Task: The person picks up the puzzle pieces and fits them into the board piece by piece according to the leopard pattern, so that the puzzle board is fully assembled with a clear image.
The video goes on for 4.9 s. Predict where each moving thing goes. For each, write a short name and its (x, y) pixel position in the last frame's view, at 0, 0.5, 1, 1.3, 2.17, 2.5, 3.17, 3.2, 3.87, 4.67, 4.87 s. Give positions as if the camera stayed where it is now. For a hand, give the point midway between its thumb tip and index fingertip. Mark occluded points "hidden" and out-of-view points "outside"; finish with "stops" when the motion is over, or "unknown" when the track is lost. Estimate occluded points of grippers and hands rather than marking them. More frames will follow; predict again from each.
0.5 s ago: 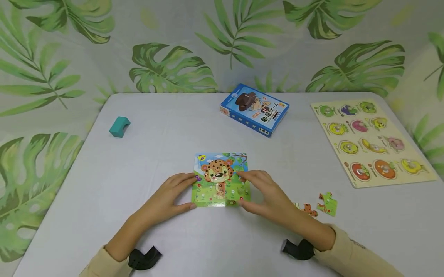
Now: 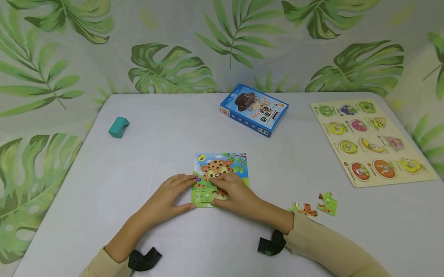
orange leopard body puzzle piece: (304, 209) (304, 209) (304, 209) (304, 209) (304, 209) (304, 209) (303, 212) (303, 212) (295, 208) (229, 194) (225, 193)
left hand: (200, 191) (202, 197) stops
right hand: (212, 190) (209, 191) (209, 192) (219, 193) (309, 201) (309, 204) (306, 210) (305, 211) (295, 208) (229, 194) (225, 193)

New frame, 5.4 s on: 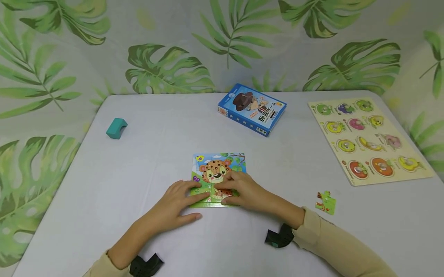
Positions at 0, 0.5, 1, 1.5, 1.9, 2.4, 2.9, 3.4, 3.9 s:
green puzzle piece with leopard tail: (325, 203) (325, 203) (325, 203) (325, 203) (325, 203) (325, 203) (325, 203) (324, 204) (309, 198)
right hand: (221, 194) (222, 193) (229, 188) (288, 183) (325, 191) (325, 196) (325, 199) (324, 201) (309, 193)

